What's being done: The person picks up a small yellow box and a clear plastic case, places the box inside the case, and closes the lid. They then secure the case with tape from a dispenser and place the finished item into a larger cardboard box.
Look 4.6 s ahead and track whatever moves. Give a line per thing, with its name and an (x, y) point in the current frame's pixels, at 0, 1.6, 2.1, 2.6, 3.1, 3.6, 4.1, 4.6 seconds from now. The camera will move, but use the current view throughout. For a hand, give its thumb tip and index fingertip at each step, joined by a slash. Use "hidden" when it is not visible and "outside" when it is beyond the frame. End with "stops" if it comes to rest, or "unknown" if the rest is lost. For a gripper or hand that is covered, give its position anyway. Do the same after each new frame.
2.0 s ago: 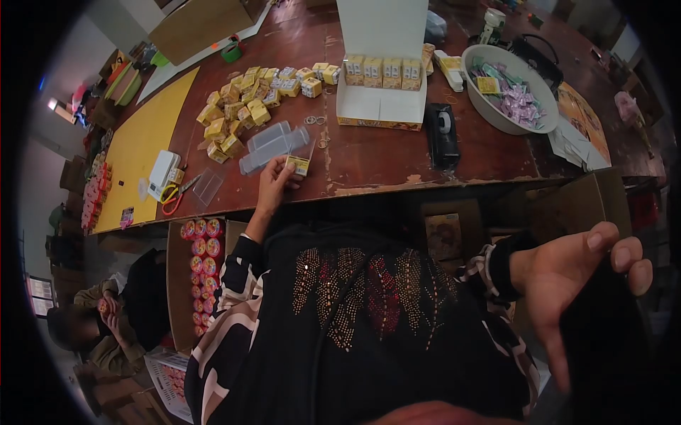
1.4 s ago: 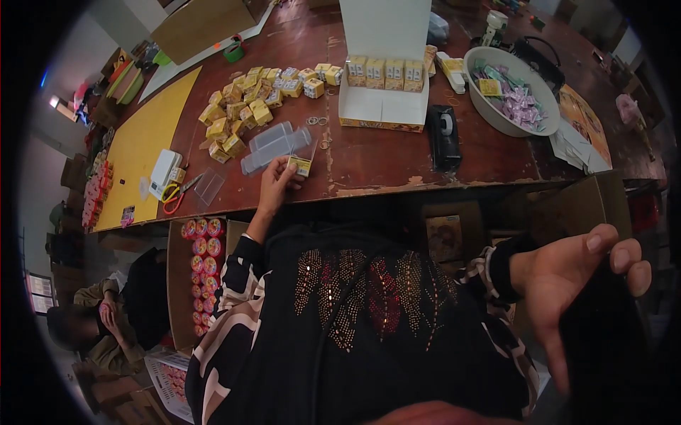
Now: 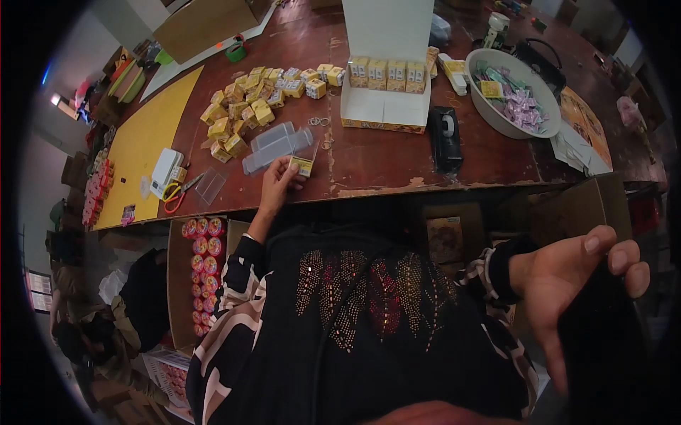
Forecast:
right hand: (525, 401)/(586, 380) (552, 393)/(602, 364) (538, 397)/(597, 368) (551, 391)/(595, 364) (552, 393)/(598, 360) (551, 391)/(601, 364) (537, 396)/(589, 371) (549, 392)/(596, 364)

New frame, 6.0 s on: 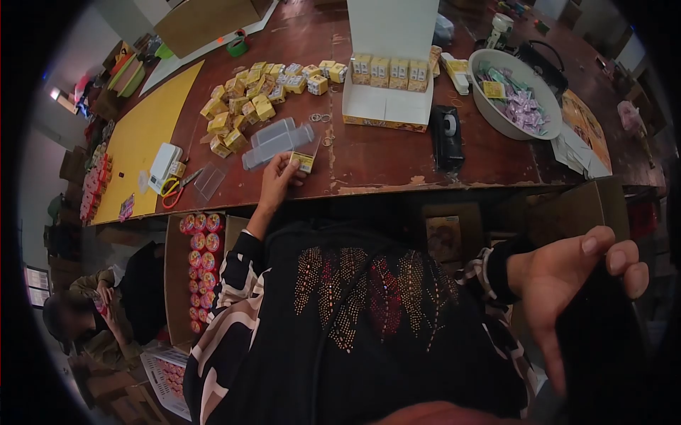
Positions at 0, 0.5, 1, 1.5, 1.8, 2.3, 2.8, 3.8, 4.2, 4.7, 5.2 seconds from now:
black smartphone: (600, 345) (599, 339) (599, 319) (596, 315) (600, 330) (601, 343) (592, 332) (585, 324) (584, 319) (589, 317) (592, 250)
right hand: (549, 395)/(603, 364) (549, 390)/(597, 360) (547, 389)/(603, 363) (548, 389)/(606, 375) (547, 397)/(601, 380) (549, 392)/(598, 367) (540, 388)/(581, 361) (536, 385)/(583, 355) (541, 378)/(587, 348) (547, 370)/(599, 321) (576, 297)/(581, 215)

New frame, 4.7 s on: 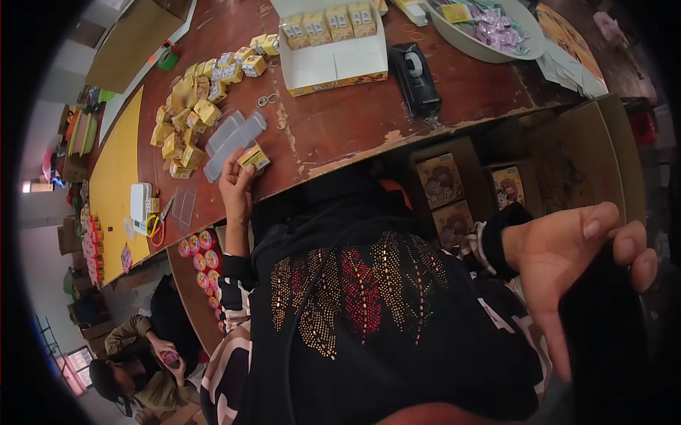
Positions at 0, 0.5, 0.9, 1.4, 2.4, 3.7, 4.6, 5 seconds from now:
black smartphone: (604, 331) (611, 213) (613, 291) (616, 318) (614, 320) (605, 218) (479, 99) (480, 93)
right hand: (554, 379)/(611, 356) (593, 272)/(595, 168) (572, 343)/(609, 318) (571, 359)/(612, 340) (570, 368)/(616, 353) (587, 260)/(585, 163) (523, 120)/(507, 118) (497, 113)/(535, 108)

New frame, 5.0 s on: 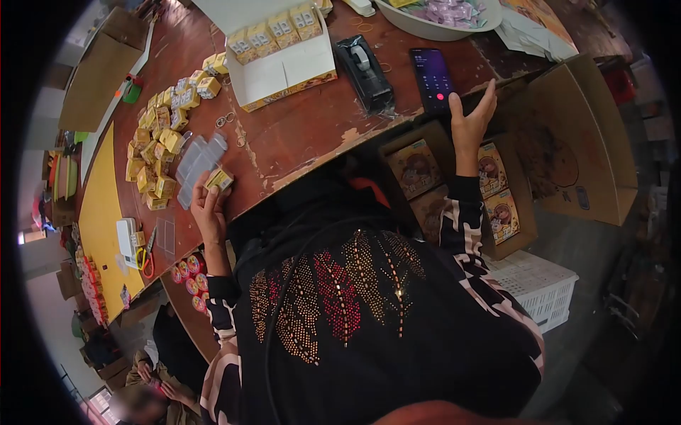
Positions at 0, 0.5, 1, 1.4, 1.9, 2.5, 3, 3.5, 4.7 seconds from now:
clear plastic case with yellow box insert: (220, 178) (219, 177) (217, 184) (212, 207) (202, 215) (190, 222) (182, 231) (201, 237) (190, 249)
small yellow cube with white keys: (209, 87) (209, 87) (209, 87) (209, 87) (209, 87) (180, 105) (189, 164) (245, 136) (165, 194)
left hand: (212, 187)/(208, 171) (211, 187)/(208, 171) (219, 203)/(196, 171) (221, 230)/(196, 198) (206, 231)/(191, 210) (194, 236)/(183, 214) (173, 244)/(171, 210) (191, 248)/(193, 218) (181, 254)/(176, 230)
right hand: (451, 94)/(493, 82) (448, 86)/(486, 69) (423, 72)/(434, 37) (227, 210)/(211, 174) (200, 85)/(197, 77) (183, 114)/(172, 98) (181, 173)/(171, 149) (244, 123)/(233, 136) (172, 204)/(144, 192)

